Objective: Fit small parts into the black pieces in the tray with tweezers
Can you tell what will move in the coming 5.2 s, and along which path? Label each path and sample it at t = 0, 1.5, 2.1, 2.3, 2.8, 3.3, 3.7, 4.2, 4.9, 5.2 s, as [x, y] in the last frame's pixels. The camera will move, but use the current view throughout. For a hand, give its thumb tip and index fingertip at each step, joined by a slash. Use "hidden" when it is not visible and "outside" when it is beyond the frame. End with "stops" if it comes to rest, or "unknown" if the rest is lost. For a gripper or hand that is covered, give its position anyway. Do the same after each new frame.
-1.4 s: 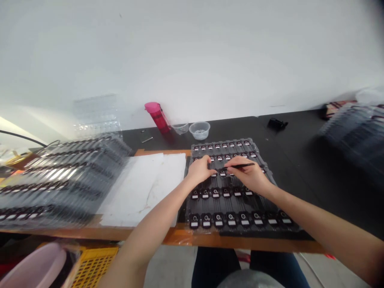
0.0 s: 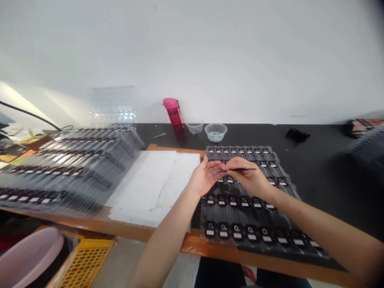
black tweezers: [238, 170] [247, 164] [240, 172] [240, 173] [238, 173] [241, 173] [252, 166] [240, 169] stops
left hand: [207, 157]/[219, 163] [219, 163]/[220, 168] [221, 172]/[217, 167] [223, 173]/[218, 168] [222, 174]/[218, 169] [223, 176]/[219, 169] [216, 158]/[218, 165] [213, 155]/[223, 167] stops
right hand: [230, 170]/[224, 170] [238, 166]/[235, 165] [231, 174]/[229, 174] [232, 174]/[228, 174] [231, 176]/[227, 176] [232, 174]/[230, 173] [240, 167]/[237, 166] [230, 170]/[226, 169] stops

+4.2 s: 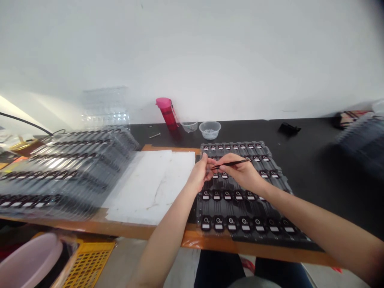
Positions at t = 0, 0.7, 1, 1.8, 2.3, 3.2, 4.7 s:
black tweezers: [231, 163] [230, 164] [231, 164] [217, 169] [215, 169] [216, 167] [326, 186]
left hand: [206, 152]/[216, 163] [208, 153]/[218, 166] [208, 154]/[218, 165] [208, 169]/[200, 163] [210, 169]/[200, 163] [209, 172]/[201, 164] [199, 154]/[198, 157]
right hand: [221, 166]/[217, 165] [221, 167]/[217, 166] [222, 167]/[218, 167] [213, 171]/[207, 172] [212, 171]/[206, 173] [213, 170]/[207, 171] [303, 184]/[298, 180]

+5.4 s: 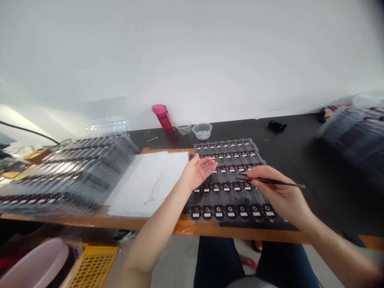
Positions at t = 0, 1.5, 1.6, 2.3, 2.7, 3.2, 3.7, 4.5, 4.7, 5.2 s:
black tweezers: [271, 182] [215, 163] [219, 163] [227, 164] [230, 164] [233, 167] [309, 191] [303, 189] stops
left hand: [197, 154]/[210, 158] [192, 155]/[205, 158] [195, 155]/[205, 159] [207, 162]/[207, 164] [209, 163]/[210, 166] [212, 164]/[212, 168] [229, 175]/[229, 180] [266, 184]/[270, 181] [268, 185]/[272, 181] [272, 186]/[274, 185]
right hand: [254, 181]/[250, 178] [210, 163]/[209, 161] [212, 164]/[210, 161] [217, 165]/[214, 162] [220, 166]/[216, 163] [223, 166]/[218, 165] [291, 188]/[284, 184] stops

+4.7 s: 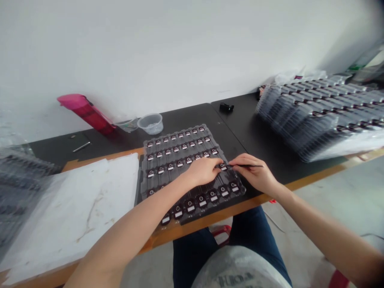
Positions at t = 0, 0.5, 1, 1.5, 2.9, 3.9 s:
black tweezers: [245, 166] [244, 165] [262, 160] [232, 170] [236, 164] [231, 165]
left hand: [221, 169]/[225, 164] [224, 169]/[227, 166] [221, 156]/[223, 162] [203, 148]/[215, 166] [212, 164]/[210, 159] [215, 166]/[209, 162]
right hand: [236, 166]/[230, 165] [236, 166]/[230, 165] [247, 162]/[243, 158] [219, 172]/[213, 170] [225, 166]/[221, 164] [224, 166]/[219, 166]

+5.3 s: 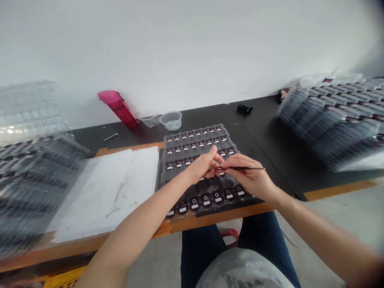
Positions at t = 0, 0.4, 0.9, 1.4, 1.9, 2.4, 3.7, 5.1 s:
black tweezers: [240, 168] [241, 169] [244, 161] [239, 162] [239, 162] [240, 162] [239, 163] [239, 165]
left hand: [216, 144]/[223, 164] [217, 146]/[224, 166] [220, 162]/[214, 164] [221, 167]/[217, 167] stops
right hand: [229, 170]/[223, 167] [229, 170]/[223, 168] [233, 163]/[231, 161] [231, 163]/[229, 162] [231, 164]/[229, 162] [231, 163]/[229, 161] [231, 166]/[228, 164] [232, 168]/[227, 166]

